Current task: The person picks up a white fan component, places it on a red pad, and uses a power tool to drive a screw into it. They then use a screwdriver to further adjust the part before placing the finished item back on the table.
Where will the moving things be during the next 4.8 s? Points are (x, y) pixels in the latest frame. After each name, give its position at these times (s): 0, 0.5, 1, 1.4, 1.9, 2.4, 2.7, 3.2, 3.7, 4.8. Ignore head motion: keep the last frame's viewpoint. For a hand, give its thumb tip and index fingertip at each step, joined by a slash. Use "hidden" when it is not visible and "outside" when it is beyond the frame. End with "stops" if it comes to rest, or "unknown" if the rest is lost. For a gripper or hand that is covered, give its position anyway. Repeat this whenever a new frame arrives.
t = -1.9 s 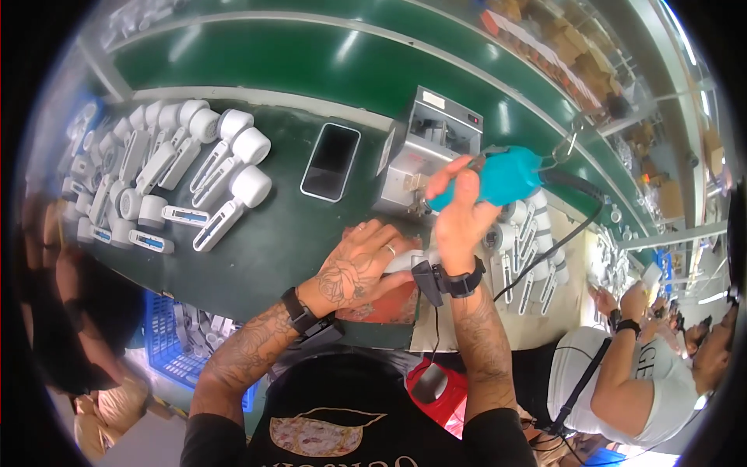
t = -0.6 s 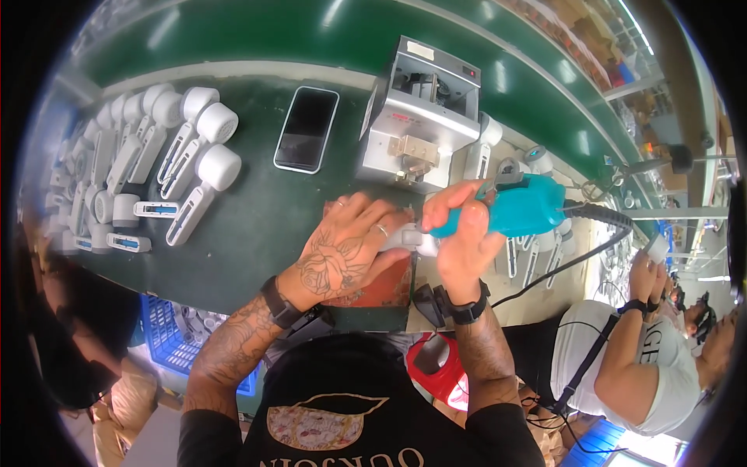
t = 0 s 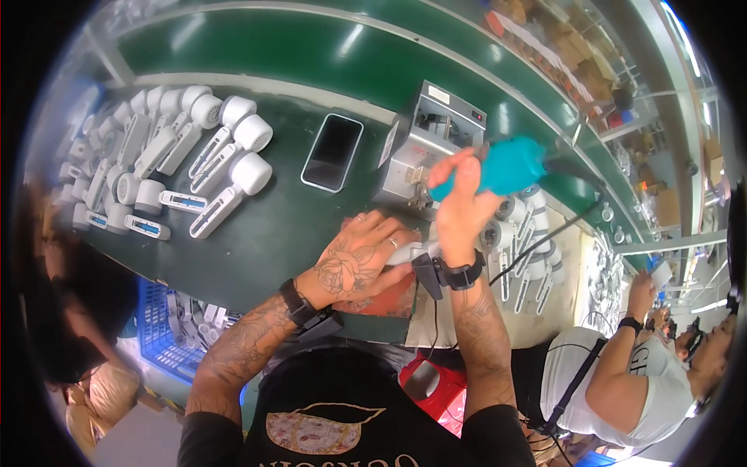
teal electric screwdriver: (498, 169) (512, 255) (501, 247) (519, 269) (511, 334) (502, 349) (507, 376) (519, 371) (555, 295) (514, 233)
white handheld fan: (409, 252) (410, 253) (410, 249) (420, 273) (128, 130) hidden hidden hidden hidden hidden
white handheld fan: hidden hidden hidden hidden (480, 266) (480, 266) (491, 272) (473, 273) (419, 266) (411, 259)
left hand: (405, 267)/(416, 237) (405, 262)/(416, 236) (404, 262)/(414, 234) (400, 278)/(419, 259) (125, 149)/(129, 138) (324, 174)/(321, 144) (495, 285)/(477, 271) (470, 289)/(465, 270) (407, 270)/(413, 247) (405, 272)/(418, 240)
right hand: (472, 154)/(458, 153) (497, 252)/(473, 228) (476, 247)/(460, 238) (512, 263)/(479, 249) (523, 344)/(474, 310) (474, 355)/(465, 318) (478, 389)/(475, 341) (494, 384)/(489, 338) (549, 304)/(508, 271) (494, 234)/(467, 211)

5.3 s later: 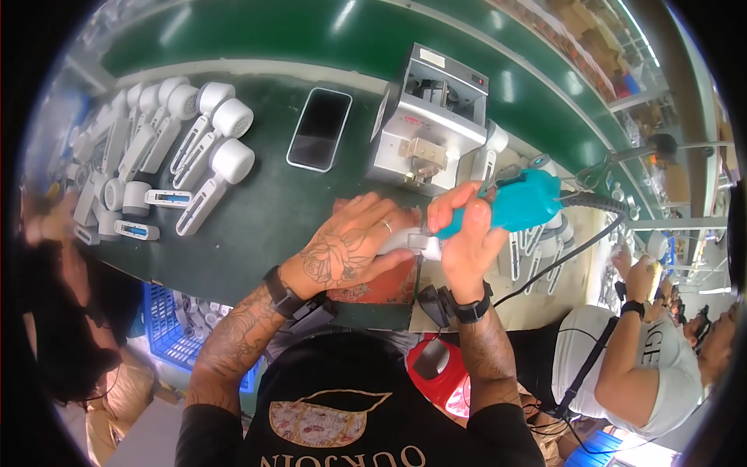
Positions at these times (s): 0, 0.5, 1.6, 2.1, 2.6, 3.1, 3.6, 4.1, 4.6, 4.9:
teal electric screwdriver: (504, 205) (507, 143) (507, 245) (550, 329) (520, 334) (519, 363) (519, 348) (565, 240) (503, 138) (521, 205)
white handheld fan: (405, 241) (404, 241) (401, 238) (344, 227) hidden hidden hidden hidden hidden hidden
white handheld fan: (489, 152) (489, 152) (489, 152) (489, 152) (489, 152) (491, 150) (499, 204) (408, 254) (401, 239) (406, 240)
left hand: (402, 255)/(414, 219) (400, 256)/(405, 231) (398, 250)/(413, 218) (315, 250)/(306, 217) (83, 172)/(73, 156) (495, 184)/(489, 179) (485, 210)/(490, 192) (404, 260)/(413, 235) (403, 254)/(409, 225) (401, 252)/(408, 223)
right hand: (477, 203)/(455, 199) (478, 126)/(460, 125) (475, 249)/(460, 229) (566, 341)/(527, 304) (519, 351)/(484, 308) (495, 385)/(472, 333) (498, 367)/(481, 321) (561, 246)/(515, 194) (467, 124)/(452, 123) (488, 193)/(464, 176)

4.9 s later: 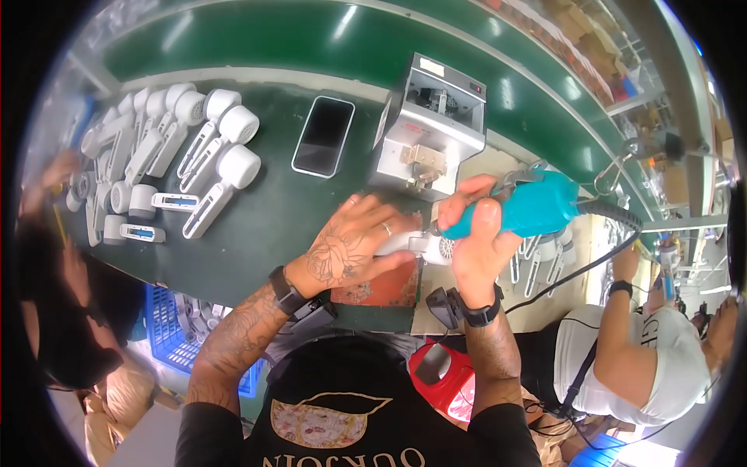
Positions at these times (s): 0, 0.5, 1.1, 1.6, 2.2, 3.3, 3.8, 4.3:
teal electric screwdriver: (517, 209) (502, 214) (501, 149) (522, 240) (511, 243) (513, 315) (502, 343) (512, 344)
white handheld fan: (409, 244) (406, 245) (402, 247) (407, 245) (408, 239) (65, 179) hidden hidden
white handheld fan: (527, 251) (527, 251) (527, 251) (527, 251) (527, 251) (527, 251) (527, 251) (481, 238)
left hand: (404, 257)/(410, 229) (404, 260)/(408, 230) (400, 256)/(408, 234) (400, 251)/(415, 223) (399, 253)/(414, 220) (65, 184)/(55, 190) (456, 245)/(450, 234) (482, 244)/(473, 228)
right hand: (486, 197)/(463, 183) (467, 210)/(452, 205) (467, 131)/(455, 129) (494, 237)/(472, 211) (474, 241)/(460, 230) (504, 329)/(475, 289) (472, 357)/(468, 306) (498, 359)/(488, 311)

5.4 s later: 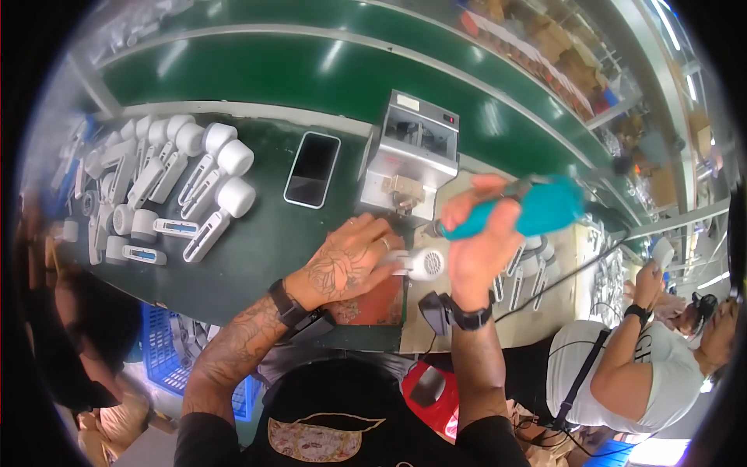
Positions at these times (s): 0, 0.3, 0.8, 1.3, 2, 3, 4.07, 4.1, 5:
teal electric screwdriver: (522, 211) (468, 169) (494, 226) (480, 230) (464, 178) (482, 261) (495, 346) (494, 350) (483, 354)
white handheld fan: hidden hidden hidden (453, 220) (453, 220) (453, 220) (453, 220) (453, 220) (466, 267)
left hand: (394, 272)/(398, 248) (390, 282)/(399, 250) (391, 278)/(396, 249) (393, 279)/(396, 251) (391, 281)/(398, 253) (391, 273)/(401, 246) (104, 162)/(89, 166) (110, 151)/(98, 148) (440, 275)/(447, 253)
right hand: (523, 206)/(479, 191) (443, 160)/(430, 159) (466, 223)/(447, 206) (452, 227)/(436, 226) (438, 172)/(427, 172) (448, 260)/(439, 255) (485, 360)/(465, 324) (473, 356)/(458, 322) (454, 363)/(457, 329)

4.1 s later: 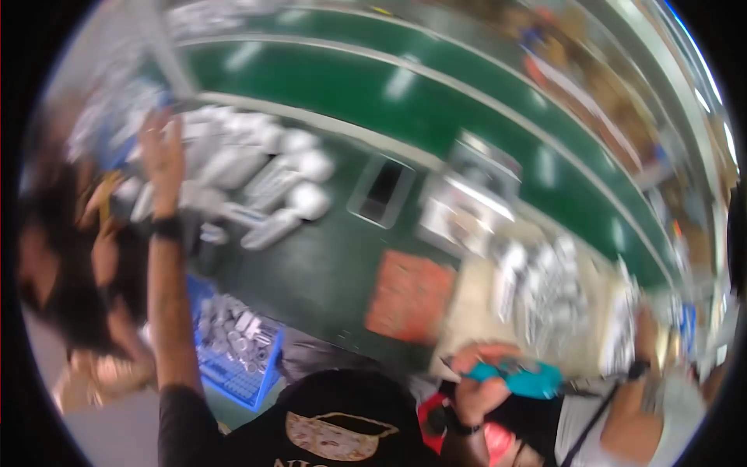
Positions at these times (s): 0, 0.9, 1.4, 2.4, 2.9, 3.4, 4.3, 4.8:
teal electric screwdriver: (516, 377) (504, 382) (572, 284) (529, 264) (533, 268) (533, 272) (532, 212) (541, 271)
white handheld fan: (508, 278) (493, 294) (444, 290) stops
left hand: (180, 125)/(167, 119) (477, 305)/(487, 284) (435, 298)/(442, 273) (430, 299)/(436, 275) (429, 299)/(438, 275) (431, 300)/(438, 274) (430, 297)/(436, 276) (428, 292)/(443, 273)
right hand: (497, 379)/(487, 348) (477, 386)/(484, 356) (558, 273)/(530, 240) (510, 256)/(491, 243) (518, 260)/(495, 246) (515, 268)/(496, 251) (506, 200)/(494, 198) (517, 256)/(499, 244)

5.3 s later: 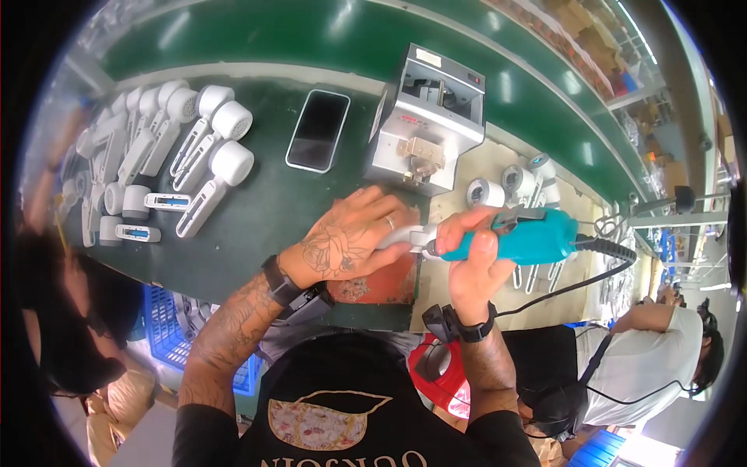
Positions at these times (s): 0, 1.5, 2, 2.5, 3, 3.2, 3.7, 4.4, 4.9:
teal electric screwdriver: (516, 238) (497, 331) (496, 365) (517, 326) (526, 161) (496, 139) (516, 216) (504, 190) (492, 154)
white handheld fan: (484, 198) (484, 198) (493, 226) (473, 252) (405, 249) (395, 246) (403, 244) stops
left hand: (400, 247)/(413, 218) (97, 159)/(92, 136) (493, 238)/(468, 222) (435, 259)/(433, 240) (405, 263)/(406, 228) (406, 262)/(409, 226) (401, 258)/(411, 217) (405, 258)/(407, 224) (397, 250)/(407, 216)
right hand: (483, 236)/(466, 215) (459, 338)/(448, 303) (463, 379)/(460, 333) (506, 349)/(477, 291) (503, 148)/(473, 137) (465, 128)/(450, 125) (488, 212)/(467, 187) (476, 178)/(456, 172) (460, 140)/(441, 144)

